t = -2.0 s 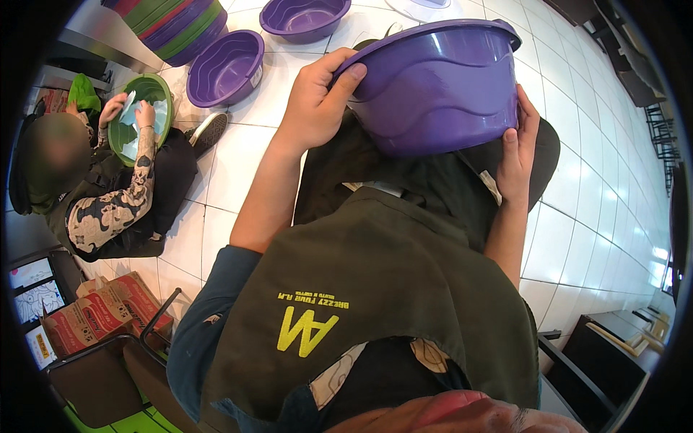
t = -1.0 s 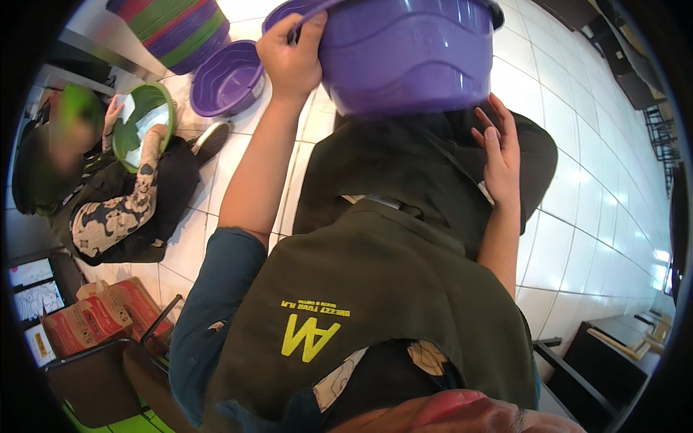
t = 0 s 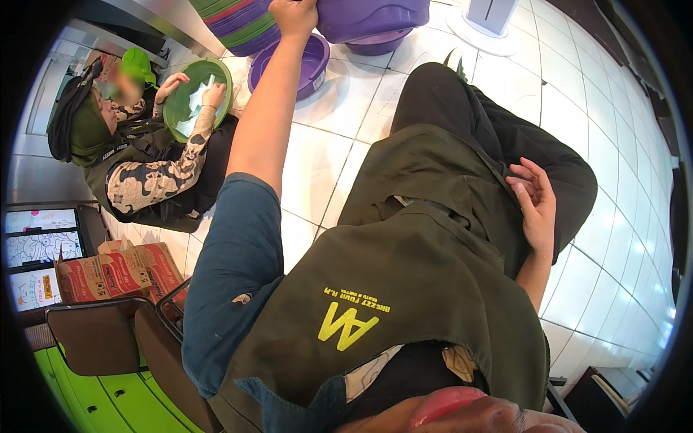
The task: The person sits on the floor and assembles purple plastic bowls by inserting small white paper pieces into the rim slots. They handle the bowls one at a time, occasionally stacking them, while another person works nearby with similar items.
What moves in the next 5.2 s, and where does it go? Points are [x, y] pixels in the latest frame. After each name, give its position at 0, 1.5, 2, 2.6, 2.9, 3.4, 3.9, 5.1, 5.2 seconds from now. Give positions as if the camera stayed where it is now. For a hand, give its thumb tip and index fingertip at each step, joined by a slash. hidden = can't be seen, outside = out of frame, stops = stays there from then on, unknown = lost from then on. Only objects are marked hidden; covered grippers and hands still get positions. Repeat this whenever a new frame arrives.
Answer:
purple plastic bowl: [370, 16] [401, 17] [369, 68] [417, 49] [353, 96] [331, 130] [314, 123] stops
purple plastic bowl: [376, 44] [376, 44] [376, 44] [376, 44] [376, 44] [376, 44] [366, 22] [283, 60] [291, 58]
purple plastic bowl with label: [301, 67] [301, 67] [301, 67] [301, 67] [301, 67] [301, 67] [301, 67] [269, 55] [277, 54]
left hand: outside outside [306, 80]/[312, 83] [364, 70]/[350, 71] [306, 96]/[284, 95] [294, 186]/[269, 191] [297, 185]/[272, 191] stops
right hand: [519, 184]/[521, 160] [438, 151]/[431, 113] [442, 86]/[452, 81] [446, 67]/[473, 14] [398, 98]/[396, 81] [361, 140]/[345, 127] [387, 52]/[382, 44] [334, 69]/[326, 67] [340, 69]/[332, 67]

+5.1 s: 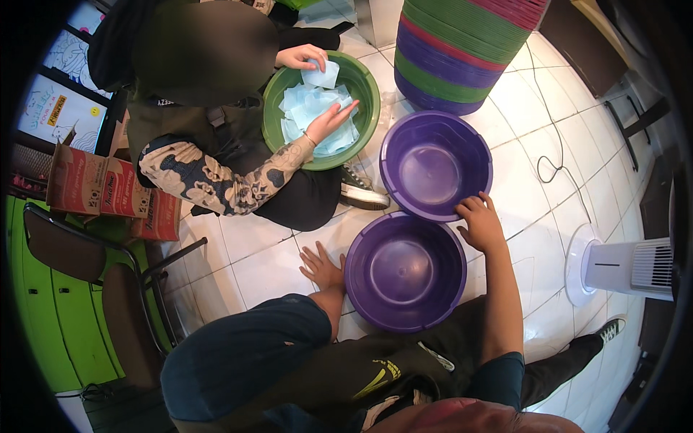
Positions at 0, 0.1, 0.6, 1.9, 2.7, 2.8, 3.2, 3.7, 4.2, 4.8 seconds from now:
purple plastic bowl: [436, 166] [443, 170] [527, 201] [504, 208] [515, 199] [508, 200] [492, 217] [493, 204] stops
purple plastic bowl with label: [433, 170] [440, 174] [506, 218] [480, 227] [475, 236] [475, 236] hidden hidden hidden hidden
left hand: [342, 255]/[316, 243] [342, 255]/[317, 242] [323, 252]/[315, 237] [325, 252]/[315, 238] [323, 252]/[314, 238] stops
right hand: [463, 220]/[460, 212] [467, 222]/[464, 214] [525, 223]/[529, 230] [486, 236]/[492, 229] [506, 244]/[511, 231] [508, 252]/[510, 241] [514, 267]/[517, 240] outside outside outside

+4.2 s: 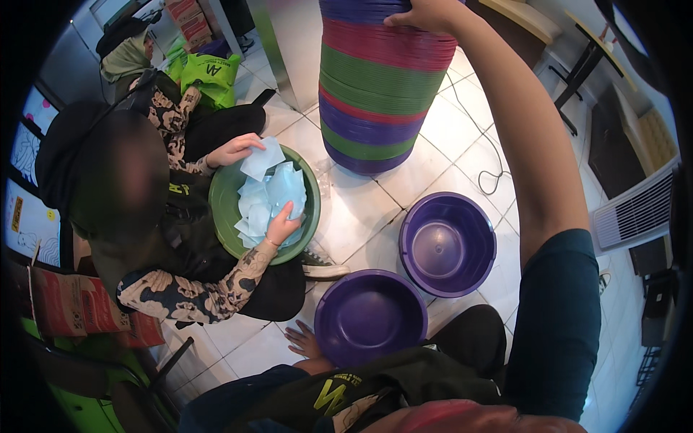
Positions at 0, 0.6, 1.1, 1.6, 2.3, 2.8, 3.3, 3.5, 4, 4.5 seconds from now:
bunch of nested purple bowls: [374, 10] [371, 19] [339, 42] [327, 51] [348, 16] [333, 10] [344, 13] [350, 13] [350, 8] [346, 2]
right hand: [391, 21]/outside [386, 27]/outside [348, 48]/[378, 27] [334, 42]/[363, 29] [395, 24]/[402, 14] [350, 12]/[358, 8] outside [344, 17]/[357, 0] [413, 16]/[410, 6] [371, 9]/outside

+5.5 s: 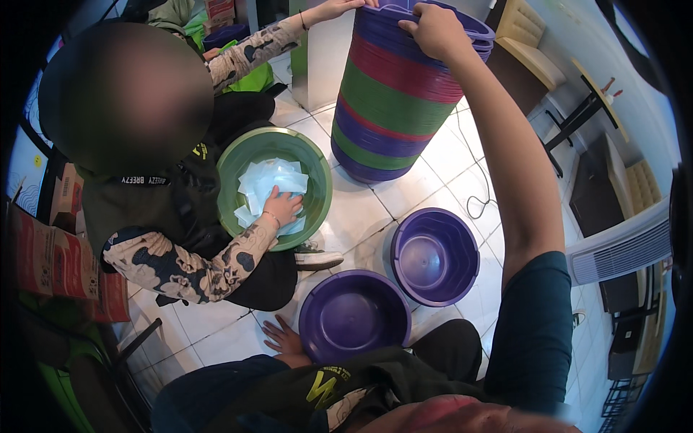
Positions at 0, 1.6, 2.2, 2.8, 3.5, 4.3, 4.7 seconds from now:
bunch of nested purple bowls: [424, 22] [421, 25] [420, 25] [445, 12] [442, 11] [433, 7] [433, 10]
right hand: [403, 20]/[417, 18] [385, 29]/[406, 15] [414, 32]/[425, 21] [478, 40]/[477, 21] [488, 41]/[485, 22] [456, 20]/[460, 6] [441, 30]/[453, 22]

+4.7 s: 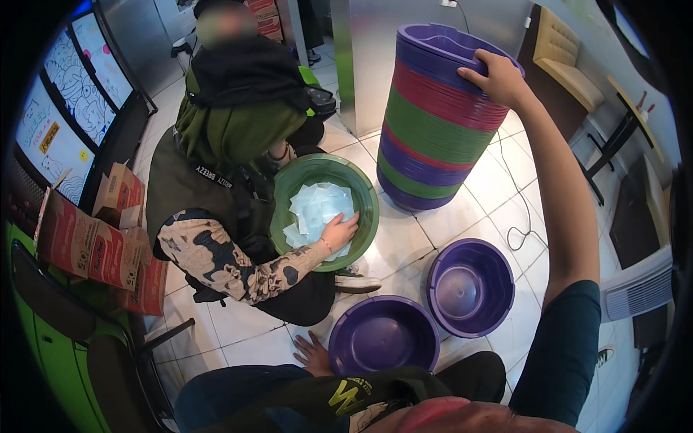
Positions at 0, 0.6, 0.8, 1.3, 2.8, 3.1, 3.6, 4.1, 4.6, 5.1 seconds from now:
right hand: [463, 70]/[474, 61] [484, 86]/[481, 65] [492, 94]/[489, 70] [497, 95]/[492, 66] [449, 76]/[457, 57] [459, 71]/[460, 49] [471, 70]/[472, 48] [466, 65]/[469, 44] [466, 73]/[469, 50] [461, 76]/[460, 50]

